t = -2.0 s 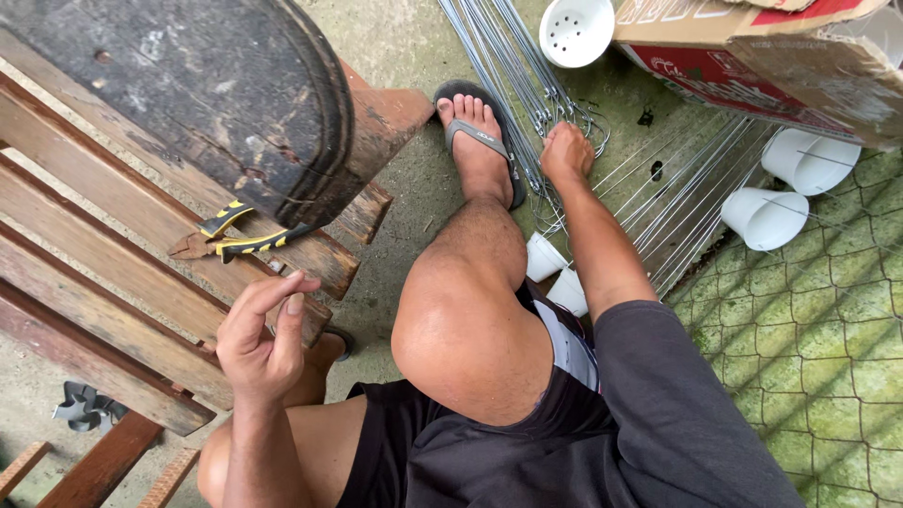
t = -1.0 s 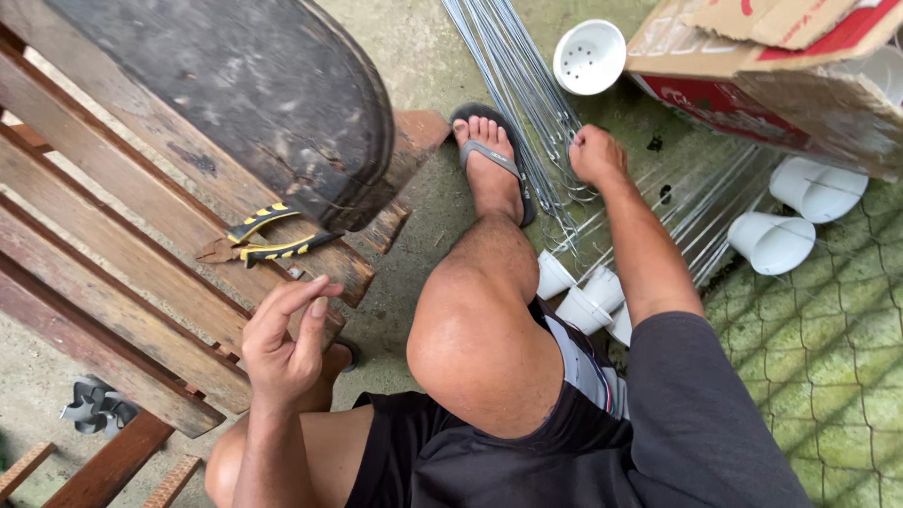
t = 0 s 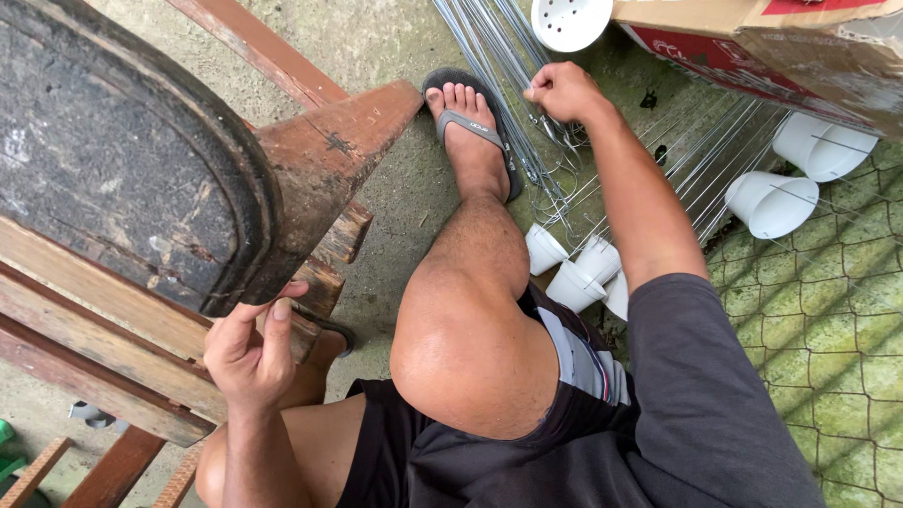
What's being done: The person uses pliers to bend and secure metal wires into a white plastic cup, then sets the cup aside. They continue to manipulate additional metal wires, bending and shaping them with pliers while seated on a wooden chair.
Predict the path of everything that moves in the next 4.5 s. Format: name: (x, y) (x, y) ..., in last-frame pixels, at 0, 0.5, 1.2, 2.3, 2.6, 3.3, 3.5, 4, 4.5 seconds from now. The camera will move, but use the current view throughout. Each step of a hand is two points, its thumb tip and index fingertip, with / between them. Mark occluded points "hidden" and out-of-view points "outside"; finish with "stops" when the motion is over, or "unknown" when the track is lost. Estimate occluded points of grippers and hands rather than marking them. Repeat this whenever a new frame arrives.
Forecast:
three-strand metal wire hanger with hook: (508, 63) (493, 91) outside hidden outside outside outside outside outside
left hand: (280, 297)/(284, 281) (302, 349)/(302, 332) (309, 456)/(301, 444) outside outside outside outside outside outside
right hand: (510, 89)/(519, 87) (503, 136)/(517, 125) (766, 105)/(804, 107) outside outside outside outside outside outside

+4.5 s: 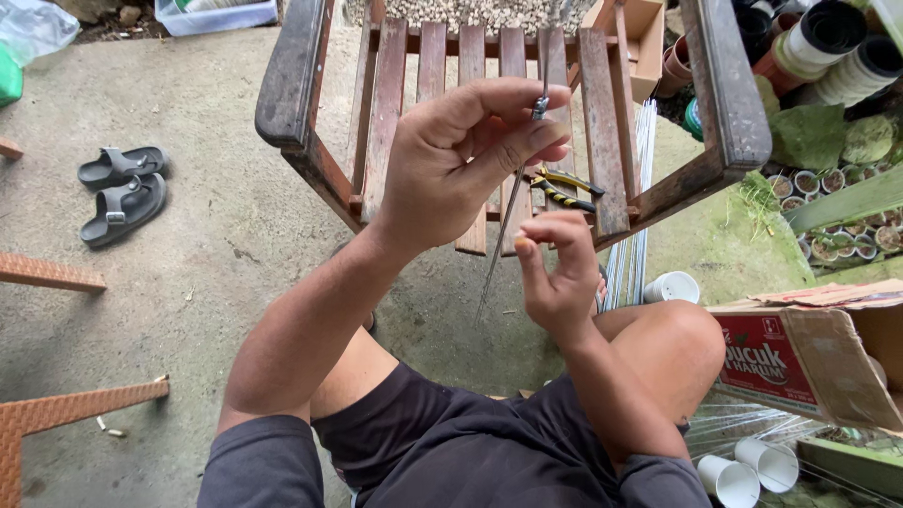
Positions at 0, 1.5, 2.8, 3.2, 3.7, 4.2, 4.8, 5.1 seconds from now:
three-strand metal wire hanger with hook: (519, 172) (473, 168) (448, 173) (452, 168) (459, 160) (458, 149) (487, 142) (510, 100)
left hand: (536, 134)/(545, 99) (479, 128)/(488, 94) (463, 140)/(466, 96) (462, 127)/(467, 97) (470, 119)/(474, 85) (471, 100)/(478, 68) (464, 138)/(491, 101) (487, 151)/(513, 137)
right hand: (516, 240)/(529, 229) (485, 230)/(492, 223) (447, 230)/(457, 228) (458, 232)/(471, 229) (473, 250)/(474, 247) (471, 266)/(468, 264) (481, 278)/(472, 269) (506, 166)/(494, 156)

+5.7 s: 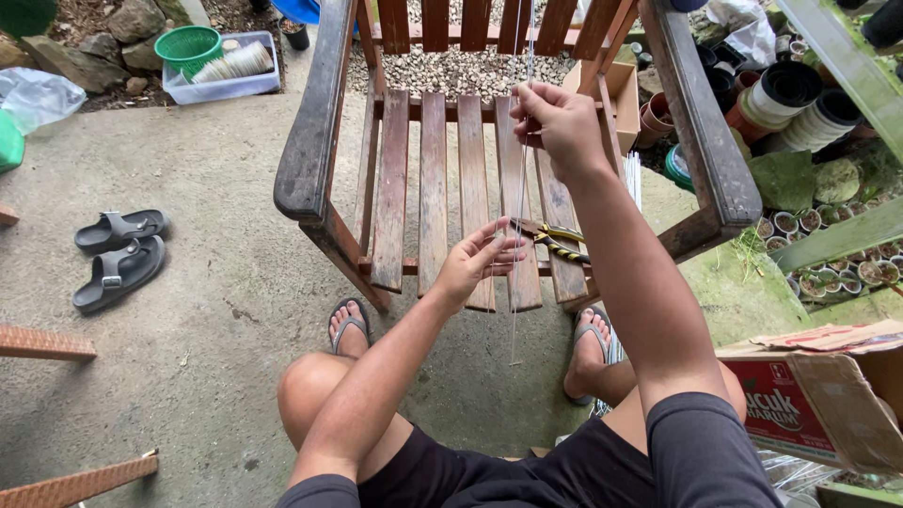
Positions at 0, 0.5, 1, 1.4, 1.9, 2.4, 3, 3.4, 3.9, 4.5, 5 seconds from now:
yellow and black pliers: (553, 238) (553, 238) (553, 238) (553, 238) (553, 238) (553, 238) (553, 238) (553, 238) (541, 217) (560, 287) (535, 351)
three-strand metal wire hanger with hook: (526, 127) (519, 110) (517, 126) (508, 183) (518, 254) (522, 268) (504, 268) (493, 270) (492, 244) (494, 270) (496, 311)
left hand: (504, 232)/(510, 208) (491, 227)/(491, 201) (499, 235)/(500, 213) (498, 246)/(501, 228) (505, 258)/(503, 235) (497, 274)/(491, 248) (466, 272)/(464, 248) (492, 322)/(505, 327) (486, 344)/(501, 339) (489, 349)/(504, 359) (494, 358)/(506, 368)
right hand: (523, 86)/(512, 91) (511, 56)/(503, 63) (509, 70)/(503, 80) (500, 144)/(496, 140) (526, 283)/(514, 269) (525, 299)/(514, 284) (506, 307)/(496, 288) (518, 293)/(518, 283) (536, 247)/(552, 214) (577, 346)/(572, 339) (571, 422)/(568, 407)

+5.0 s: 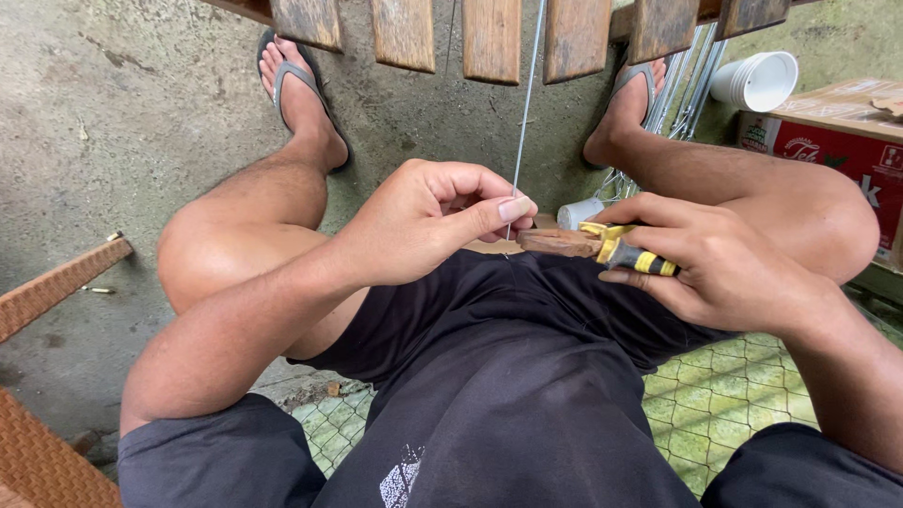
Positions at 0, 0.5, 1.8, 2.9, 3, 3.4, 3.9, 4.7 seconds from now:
yellow and black pliers: (604, 246) (566, 220) (557, 213) (555, 213) (555, 211) (559, 211) (555, 214) (553, 200)
three-strand metal wire hanger with hook: (526, 113) (517, 98) (502, 91) (500, 93) (500, 91) (501, 86) (508, 68) (508, 73)
left hand: (517, 207)/(532, 214) (503, 193)/(518, 202) (490, 191)/(499, 201) (491, 192)/(499, 208) (491, 191)/(498, 208) (489, 187)/(494, 202) (490, 184)/(495, 199) (493, 180)/(494, 192)
right hand: (614, 285)/(614, 261) (599, 267)/(599, 247) (597, 254)/(598, 218) (586, 254)/(593, 223) (595, 249)/(595, 224) (614, 241)/(608, 210) (601, 237)/(578, 188) (599, 193)/(618, 155)

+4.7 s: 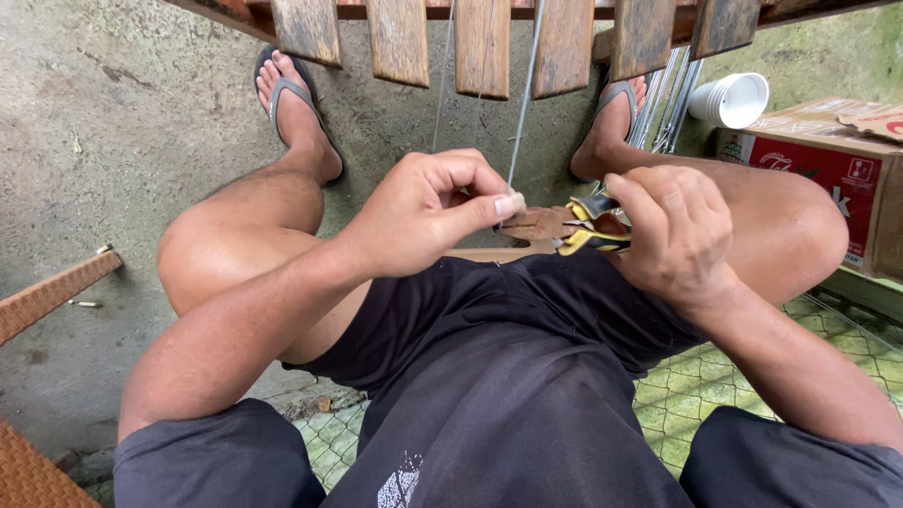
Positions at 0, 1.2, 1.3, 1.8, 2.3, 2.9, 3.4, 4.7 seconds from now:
yellow and black pliers: (578, 229) (579, 243) (579, 240) (581, 235) (575, 233) (578, 221) (571, 223) outside
three-strand metal wire hanger with hook: (523, 110) (522, 111) (521, 113) (525, 112) (526, 110) (521, 100) (513, 85) outside
left hand: (510, 204)/(510, 215) (508, 202)/(517, 204) (508, 202)/(516, 207) (514, 204)/(519, 211) (510, 202)/(511, 208) (509, 196)/(511, 199) stops
right hand: (603, 214)/(621, 181) (607, 253)/(635, 281) (607, 248)/(637, 276) (600, 253)/(629, 280) (590, 285)/(624, 262) (592, 251)/(596, 222) (579, 260)/(587, 241) outside

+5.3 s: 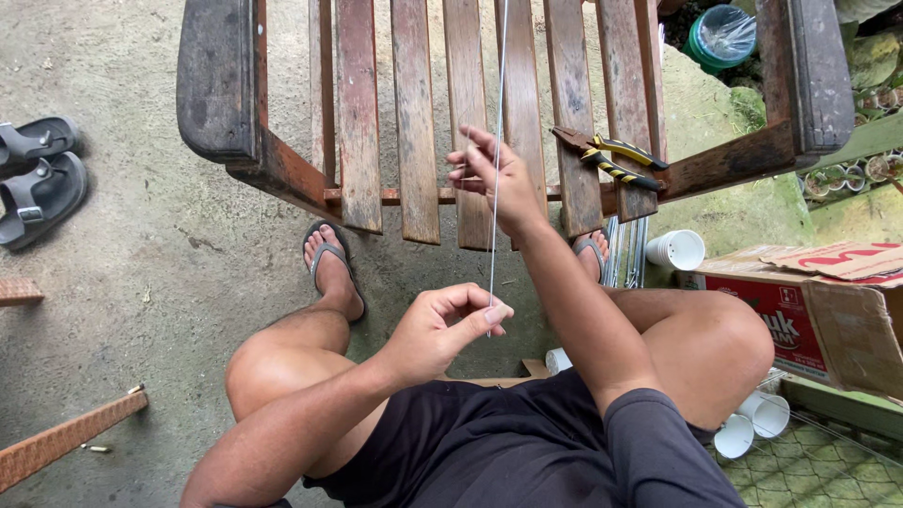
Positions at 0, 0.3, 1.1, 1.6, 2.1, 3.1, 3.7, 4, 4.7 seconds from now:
yellow and black pliers: (604, 157) (604, 157) (604, 157) (604, 157) (604, 157) (604, 157) (604, 157) (598, 154) (609, 262)
three-strand metal wire hanger with hook: (498, 155) (500, 139) (518, 131) (511, 174) (525, 171) (517, 176) (509, 203) (507, 209) (503, 226)
left hand: (496, 312)/(507, 318) (475, 285)/(491, 282) (447, 250)/(460, 247) (445, 245)/(451, 239) (461, 257)/(456, 246) (478, 249)/(450, 215) (512, 258)/(522, 248) (508, 262)/(521, 252) (503, 270)/(516, 273)
right hand: (464, 138)/(456, 113) (527, 123)/(527, 88) (541, 115)/(521, 93) (511, 131)/(495, 136) (514, 132)/(498, 134) (495, 128)/(478, 126) (522, 142)/(503, 142) (596, 174)/(620, 139) (608, 286)/(605, 272)

